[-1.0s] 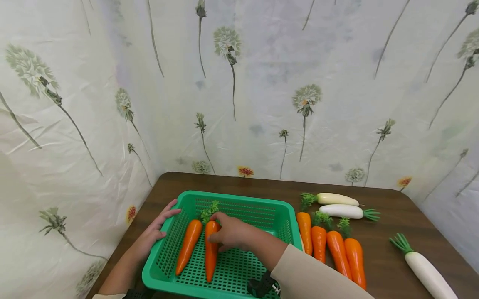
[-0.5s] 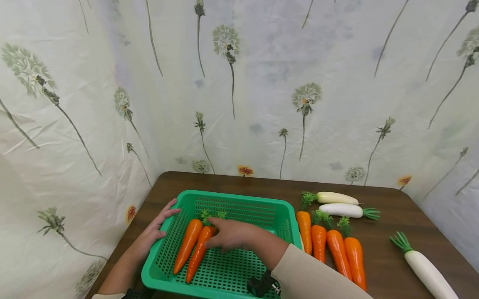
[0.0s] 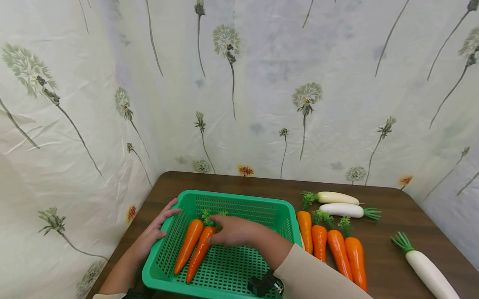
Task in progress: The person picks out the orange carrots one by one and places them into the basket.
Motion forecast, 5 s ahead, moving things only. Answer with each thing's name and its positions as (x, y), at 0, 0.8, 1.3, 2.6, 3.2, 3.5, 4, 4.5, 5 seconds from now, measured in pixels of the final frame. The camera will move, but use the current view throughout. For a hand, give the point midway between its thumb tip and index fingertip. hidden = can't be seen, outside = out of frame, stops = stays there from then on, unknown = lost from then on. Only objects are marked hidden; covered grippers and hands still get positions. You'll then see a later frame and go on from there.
right hand: (218, 227) (220, 221) (235, 214) (292, 207) (310, 213) (316, 216) (325, 221) (338, 225) (348, 225)

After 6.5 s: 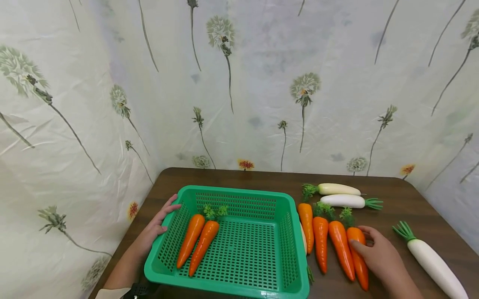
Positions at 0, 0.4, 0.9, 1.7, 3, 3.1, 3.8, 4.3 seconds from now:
orange carrot: (358, 257) (359, 257) (358, 255) (353, 249) (334, 241) (329, 240) (315, 239) (307, 237)
right hand: (358, 227) (358, 227) (360, 227) (359, 222) (341, 214) (337, 214) (328, 208) (321, 203)

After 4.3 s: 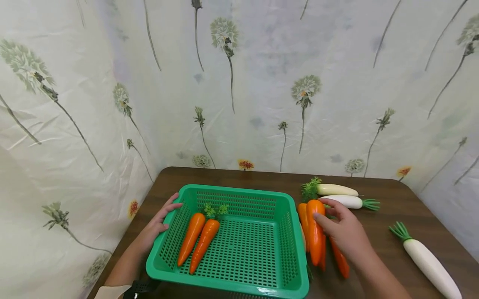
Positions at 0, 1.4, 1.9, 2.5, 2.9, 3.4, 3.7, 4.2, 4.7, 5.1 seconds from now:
orange carrot: (315, 230) (277, 221) (269, 219) (255, 221) (248, 222) (242, 224) (237, 225) (233, 232) (231, 236) (231, 242)
right hand: (320, 202) (283, 194) (275, 193) (262, 195) (255, 196) (248, 199) (244, 201) (239, 209) (237, 213) (237, 218)

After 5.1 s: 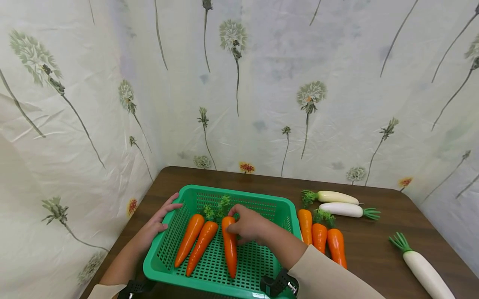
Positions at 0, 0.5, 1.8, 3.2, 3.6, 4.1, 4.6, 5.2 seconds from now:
right hand: (236, 221) (237, 225) (239, 222) (271, 216) (286, 212) (303, 214) (311, 214) (316, 220)

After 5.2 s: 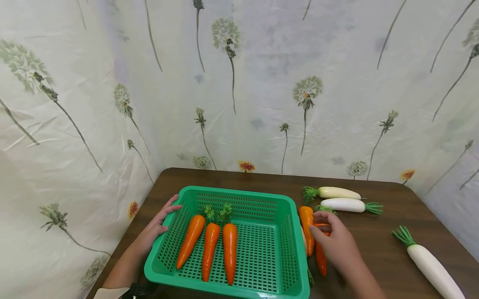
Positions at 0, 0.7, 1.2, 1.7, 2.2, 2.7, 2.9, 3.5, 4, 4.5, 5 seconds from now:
orange carrot: (339, 240) (339, 240) (339, 240) (339, 240) (341, 251) (341, 252) (341, 251) (341, 252) (341, 251) (340, 248) (336, 247)
right hand: (317, 217) (332, 220) (343, 223) (342, 225) (342, 227) (342, 229) (342, 230) (344, 227) (345, 226) (344, 223) (343, 221)

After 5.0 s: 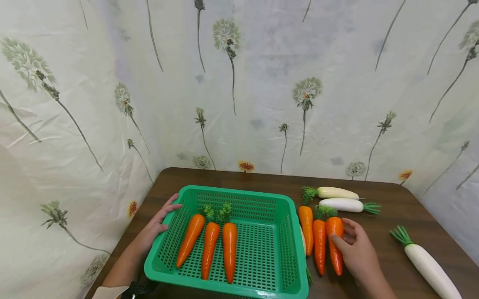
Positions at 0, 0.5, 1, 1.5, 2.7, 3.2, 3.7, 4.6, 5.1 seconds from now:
orange carrot: (335, 244) (332, 241) (327, 238) (322, 236) (301, 228) (294, 227) (289, 225) (276, 221) (264, 216)
orange carrot: (320, 246) (320, 246) (320, 249) (324, 256) (343, 253) (337, 245) stops
right hand: (342, 221) (338, 219) (335, 217) (329, 213) (310, 204) (301, 202) (297, 201) (282, 197) (272, 194)

